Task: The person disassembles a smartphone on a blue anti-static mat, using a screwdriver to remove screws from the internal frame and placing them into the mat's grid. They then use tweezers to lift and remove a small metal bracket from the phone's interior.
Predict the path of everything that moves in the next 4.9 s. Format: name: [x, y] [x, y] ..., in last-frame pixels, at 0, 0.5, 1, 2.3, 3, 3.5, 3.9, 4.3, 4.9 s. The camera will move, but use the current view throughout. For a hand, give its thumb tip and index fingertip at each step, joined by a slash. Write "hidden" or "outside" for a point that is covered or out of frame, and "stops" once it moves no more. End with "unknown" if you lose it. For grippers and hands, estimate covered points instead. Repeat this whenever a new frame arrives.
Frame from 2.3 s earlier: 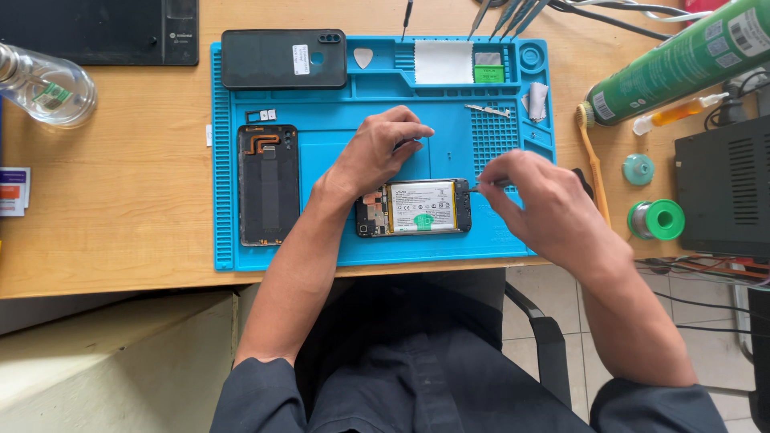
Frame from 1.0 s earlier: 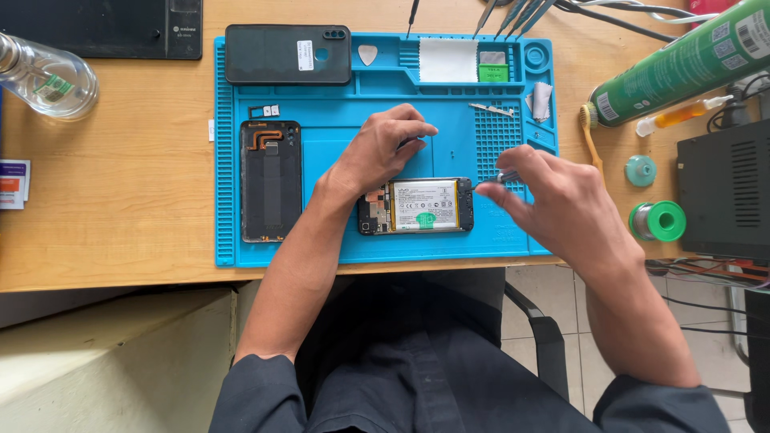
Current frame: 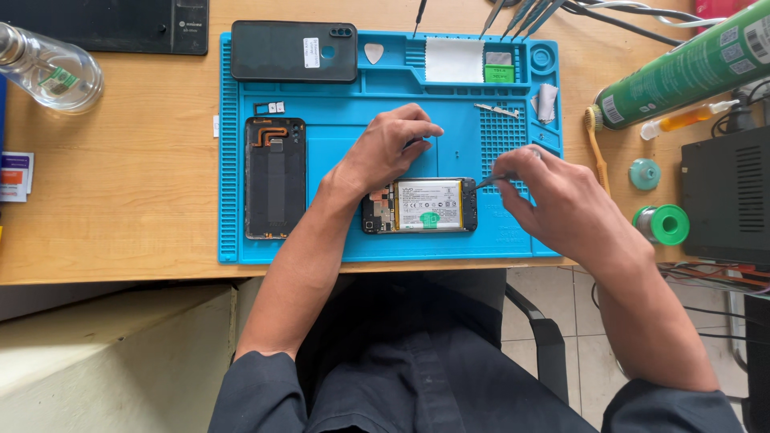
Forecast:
precision screwdriver: [493, 180] [509, 171] [524, 162] [485, 184] [489, 185] [493, 180] [487, 184] [499, 179] [491, 182]
left hand: [428, 144]/[442, 133] [428, 144]/[440, 138] [471, 176]/[474, 170] [438, 143]/[448, 138] [440, 145]/[448, 139] stops
right hand: [500, 182]/[502, 169] [487, 184]/[520, 129] [496, 171]/[544, 131] [479, 188]/[475, 177] [491, 188]/[486, 181] [484, 179]/[487, 169] [484, 188]/[480, 175] [490, 179]/[493, 164] [498, 185]/[487, 166]

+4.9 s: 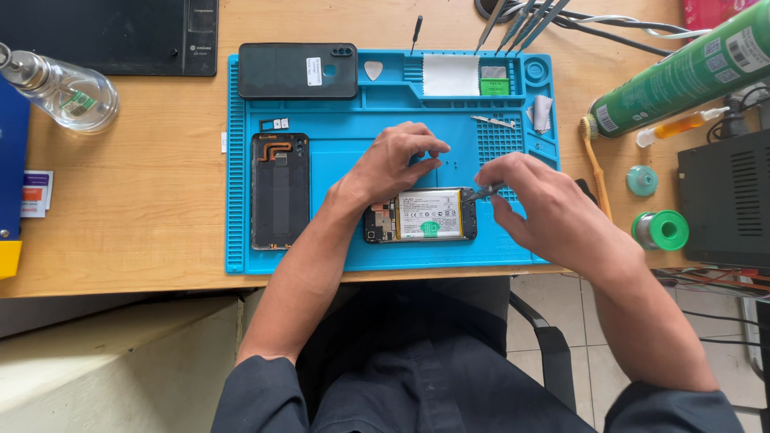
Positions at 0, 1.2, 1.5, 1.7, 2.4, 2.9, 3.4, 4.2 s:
precision screwdriver: [487, 191] [522, 185] [518, 198] [517, 201] [501, 202] [497, 202] [506, 196] [505, 197]
left hand: [436, 161]/[448, 154] [464, 198]/[458, 191] [452, 171]/[448, 168] [452, 168]/[451, 166] [438, 158]/[445, 155] [438, 156]/[445, 153] [438, 159]/[445, 153] [442, 164]/[448, 150]
right hand: [494, 193]/[482, 176] [505, 188]/[526, 182] [511, 204]/[524, 197] [512, 208]/[522, 196] [489, 208]/[495, 196] [491, 208]/[489, 199] [496, 194]/[512, 183] [487, 212]/[510, 178]

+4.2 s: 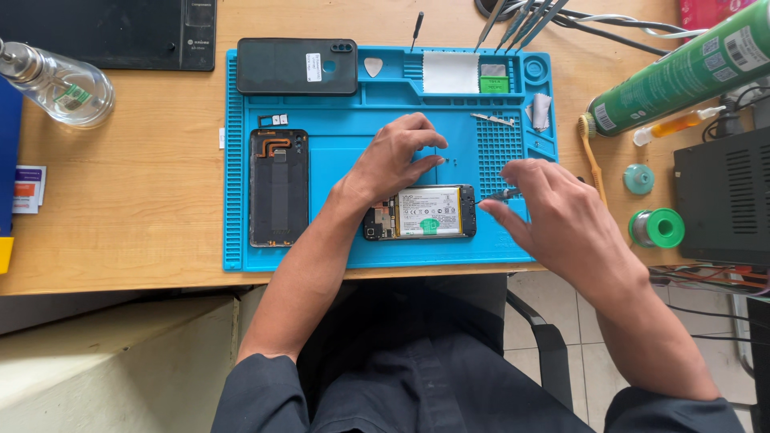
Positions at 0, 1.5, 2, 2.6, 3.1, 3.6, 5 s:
precision screwdriver: [505, 194] [512, 191] [526, 201] [514, 211] [509, 208] stops
left hand: [442, 162]/[447, 147] [457, 190]/[465, 176] [455, 173]/[453, 174] [441, 155]/[450, 158] [436, 150]/[446, 142] [437, 152]/[447, 144] [436, 155]/[444, 150]
right hand: [487, 209]/[511, 175] [502, 200]/[505, 180] [507, 206]/[529, 196] [502, 218]/[511, 202] [495, 215]/[510, 197] [491, 218]/[508, 195] [500, 216]/[494, 206]

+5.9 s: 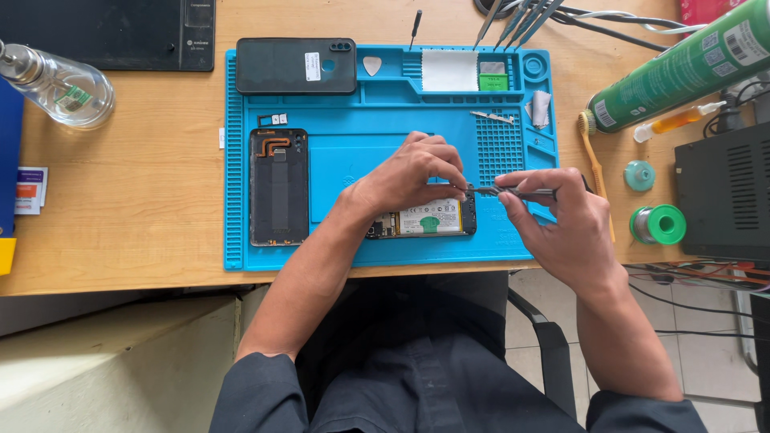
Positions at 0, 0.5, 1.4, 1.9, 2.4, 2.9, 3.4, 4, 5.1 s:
precision screwdriver: [517, 190] [516, 225] [509, 228] [508, 230] [487, 229] [487, 225] [483, 229] [488, 229] [489, 226]
left hand: [465, 198]/[465, 194] [454, 154]/[452, 153] [447, 162]/[453, 155] [448, 162]/[453, 155] [446, 160]/[452, 154] [451, 165]/[453, 153] [450, 165]/[454, 154] [448, 160]/[453, 155] [449, 172]/[464, 151]
right hand: [502, 195]/[523, 185] [503, 229]/[513, 206] [495, 233]/[503, 219] [494, 235]/[501, 222] [474, 242]/[481, 218] [494, 232]/[485, 219] [485, 240]/[488, 232] [486, 237]/[476, 208] [496, 237]/[488, 219]

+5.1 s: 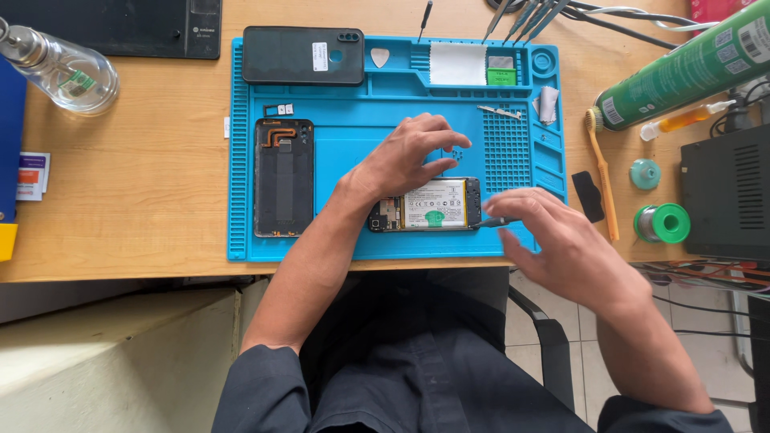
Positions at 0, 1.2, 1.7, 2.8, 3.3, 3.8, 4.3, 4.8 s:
precision screwdriver: [494, 221] [532, 230] [513, 224] [517, 221] [517, 219] [519, 219] [517, 218] [542, 176]
left hand: [454, 167]/[469, 146] [457, 158]/[451, 153] [459, 153]/[457, 152] [456, 140]/[452, 139] [454, 140]/[451, 141] [454, 141]/[453, 141] [454, 145]/[453, 143] [472, 185]/[473, 165]
right hand: [502, 232]/[494, 213] [515, 231]/[530, 210] [501, 228]/[512, 216] [500, 227]/[519, 205] [498, 227]/[517, 199] [501, 225]/[519, 197] [500, 238]/[519, 197] [526, 181]/[565, 164]

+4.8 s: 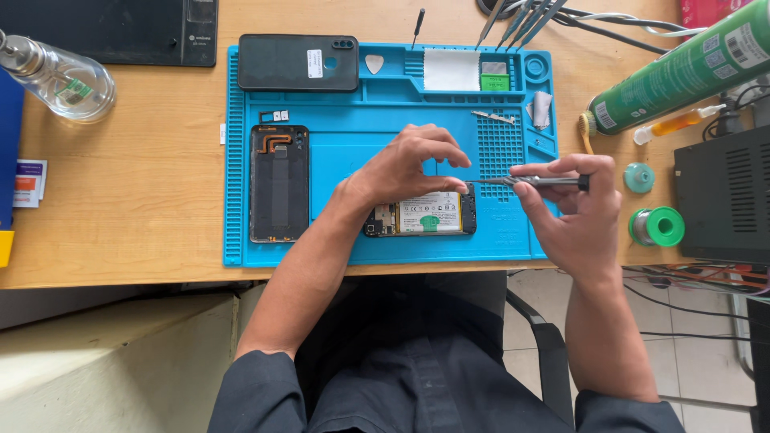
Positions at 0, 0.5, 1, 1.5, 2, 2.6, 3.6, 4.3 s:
precision screwdriver: [535, 180] [532, 161] [511, 159] [520, 163] [597, 201] [602, 217] [611, 231] [459, 216]
bunch of tiny screws: [452, 160] [451, 159] [449, 159] [458, 158] [533, 177] hidden hidden hidden
left hand: [467, 190]/[468, 170] [453, 162]/[448, 158] [418, 138]/[421, 130] [417, 138]/[420, 129] [427, 148]/[430, 133] [538, 192]/[542, 181] [553, 192]/[549, 176] [384, 241]/[374, 179]
right hand: [519, 186]/[558, 168] [520, 160]/[553, 147] [498, 162]/[527, 148] [509, 161]/[541, 154] [594, 198]/[631, 206] [589, 211]/[624, 222] [587, 228]/[640, 217] [432, 227]/[484, 186]

